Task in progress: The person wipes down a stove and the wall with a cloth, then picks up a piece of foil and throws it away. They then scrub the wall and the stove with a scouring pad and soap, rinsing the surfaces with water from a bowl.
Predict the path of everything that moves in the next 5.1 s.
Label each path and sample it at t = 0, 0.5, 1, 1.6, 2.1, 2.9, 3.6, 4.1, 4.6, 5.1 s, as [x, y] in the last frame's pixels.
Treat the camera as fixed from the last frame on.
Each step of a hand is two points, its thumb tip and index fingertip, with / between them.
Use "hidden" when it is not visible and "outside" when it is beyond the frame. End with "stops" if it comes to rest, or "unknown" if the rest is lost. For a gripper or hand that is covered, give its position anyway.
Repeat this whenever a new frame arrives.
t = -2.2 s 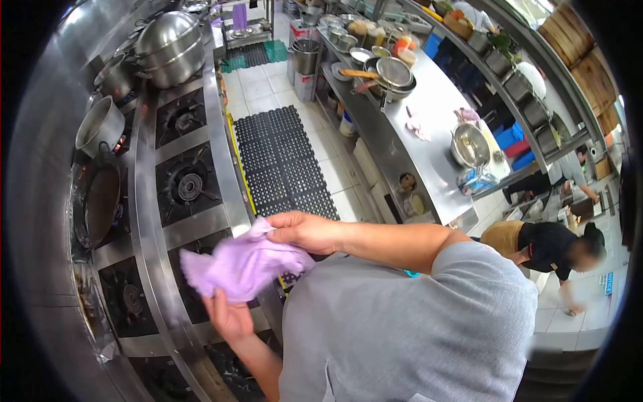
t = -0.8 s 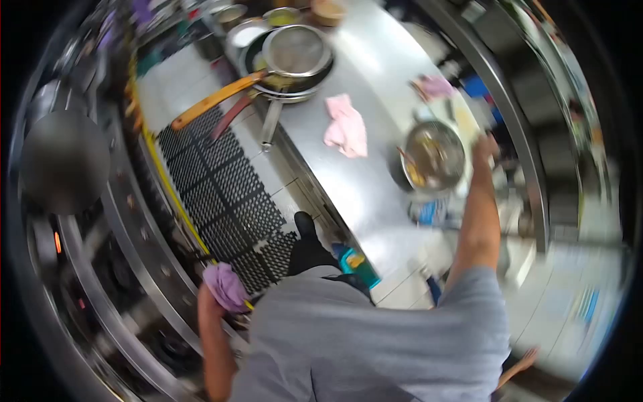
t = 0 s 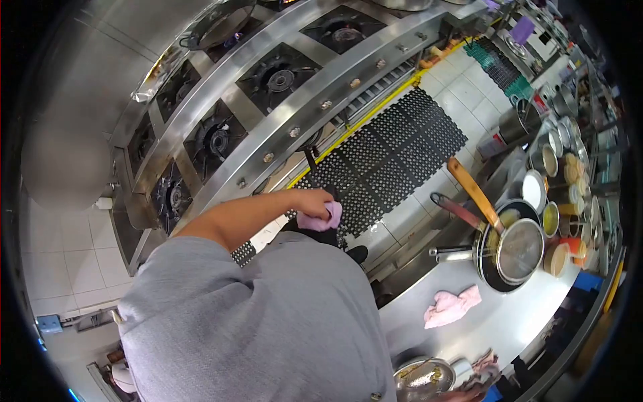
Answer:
purple cloth: [321, 216] [289, 143] [250, 113] [183, 64] [178, 45] [179, 45] [196, 37] [253, 19] [284, 10] [285, 11]
grey-white rag: [480, 388] [371, 109] [313, 54] outside outside outside outside outside outside outside
two-handled wok of oil: [223, 22] [223, 22] [223, 22] [223, 22] [223, 22] [222, 26] [251, 22] [313, 16] [339, 14] [339, 16]
left hand: [323, 220]/[328, 210] [284, 143]/[295, 137] [258, 122]/[253, 108] [177, 65]/[181, 64] [173, 39]/[177, 39] [179, 39]/[181, 40] [195, 30]/[198, 31] [252, 11]/[254, 12] [285, 3]/[286, 5] [286, 4]/[287, 5]
right hand: [487, 387]/[498, 387] [373, 111]/[378, 101] [324, 58]/[312, 50] outside outside outside outside outside outside outside

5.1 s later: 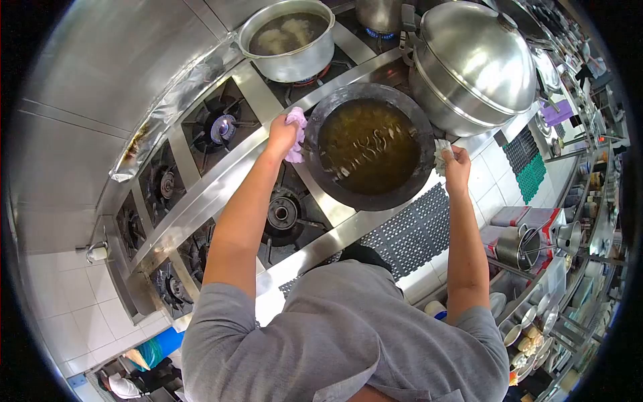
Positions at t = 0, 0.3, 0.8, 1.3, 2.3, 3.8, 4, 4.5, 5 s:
purple cloth: [295, 134] [294, 136] [291, 138] [471, 15] [503, 17] [499, 28] [513, 35] [529, 255] [419, 350]
grey-white rag: [442, 156] [442, 153] [444, 212] [461, 205] [505, 209] [518, 190] [543, 157] [465, 217] [443, 206]
domed steel steamer lid: [480, 56] [480, 56] [480, 56] [480, 56] [479, 50] [483, 61] [495, 67] [486, 71] [486, 71]
left hand: [297, 122]/[298, 118] [296, 124]/[296, 122] [291, 124]/[289, 123] [481, 26]/[462, 3] [520, 21]/[507, 8] [516, 29]/[502, 2] [529, 36]/[514, 13] [534, 275]/[522, 233] [426, 355]/[418, 344]
right hand: [445, 150]/[447, 148] [445, 147]/[446, 145] [450, 205]/[450, 202] [466, 202]/[466, 199] [506, 211]/[507, 209] [519, 195]/[519, 188] [544, 165]/[543, 154] [467, 208]/[460, 210] [433, 200]/[436, 200]

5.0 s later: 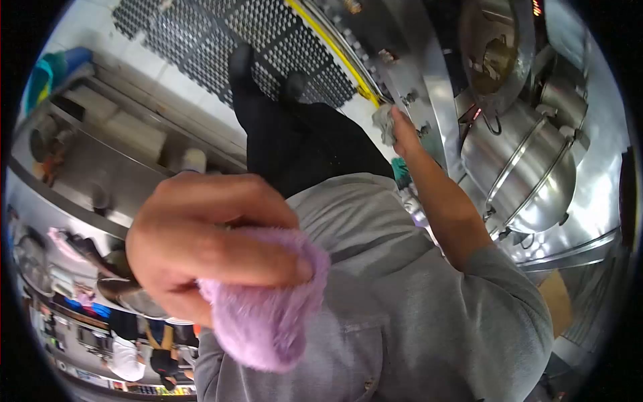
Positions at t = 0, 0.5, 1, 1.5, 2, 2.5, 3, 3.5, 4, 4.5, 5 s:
purple cloth: [266, 296] [241, 193] [238, 184] [232, 174] [219, 205] [97, 356] hidden hidden hidden hidden hidden
grey-white rag: [384, 122] [388, 109] [385, 106] [381, 111] [224, 116] [65, 74] hidden hidden hidden hidden hidden
left hand: [279, 336]/[298, 276] [247, 211]/[253, 176] [233, 208]/[252, 164] [230, 193]/[235, 147] [201, 197]/[203, 181] [80, 368]/[43, 315] unknown
right hand: [394, 107]/[386, 109] [404, 97]/[385, 96] [405, 96]/[384, 91] [396, 95]/[375, 97] [212, 93]/[199, 97] unknown

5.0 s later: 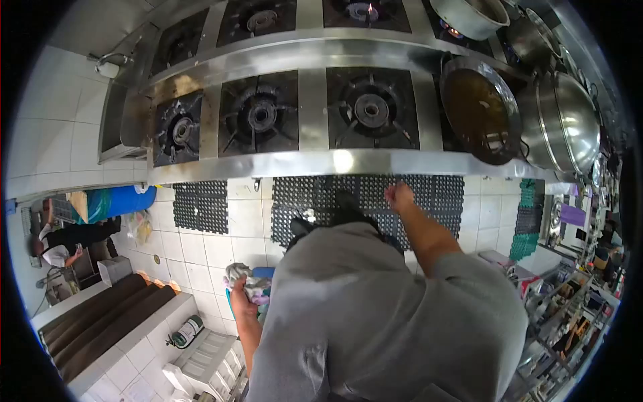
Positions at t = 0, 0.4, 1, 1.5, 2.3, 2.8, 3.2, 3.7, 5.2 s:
purple cloth: [256, 292] [267, 277] [253, 379] hidden hidden hidden hidden hidden hidden
grey-white rag: [239, 276] [258, 249] [249, 369] hidden hidden hidden hidden hidden hidden
scorched foil sheet: outside outside outside outside outside outside outside outside [165, 206]
shiny foil sheet: outside outside outside outside outside outside outside outside [191, 204]
left hand: [243, 276]/[247, 270] [263, 254]/[258, 242] [257, 364]/[248, 364] [204, 301]/[193, 300] [176, 122]/[181, 117] [172, 15]/[175, 19] outside outside [183, 270]/[168, 253]
right hand: [396, 181]/[389, 183] [387, 171]/[379, 172] [298, 227]/[300, 225] [270, 225]/[273, 217] outside outside outside outside [184, 167]/[187, 167]

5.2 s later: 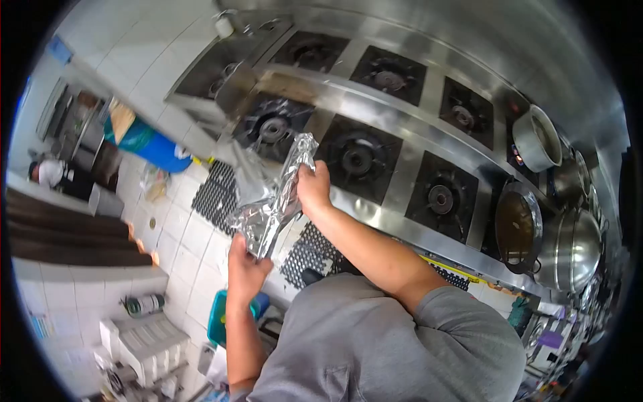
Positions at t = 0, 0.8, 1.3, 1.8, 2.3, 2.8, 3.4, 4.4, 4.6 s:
scorched foil sheet: [251, 186] [215, 268] [196, 256] [206, 268] [215, 315] hidden hidden hidden hidden
shiny foil sheet: [281, 201] [217, 268] [197, 255] [205, 268] [212, 314] hidden hidden hidden hidden
left hand: [267, 259]/[260, 234] [211, 265]/[198, 249] [183, 270]/[176, 266] [200, 284]/[188, 274] [231, 314]/[228, 306] [197, 233]/[199, 235] [159, 177]/[160, 180] [198, 62]/[198, 64] [206, 57]/[206, 60]
right hand: [304, 165]/[305, 167] [211, 243]/[206, 242] [213, 265]/[213, 261] [194, 247]/[202, 252] [282, 231]/[288, 228] [222, 189]/[224, 187] [175, 119]/[181, 118] [250, 27]/[259, 23] [265, 33]/[269, 35]

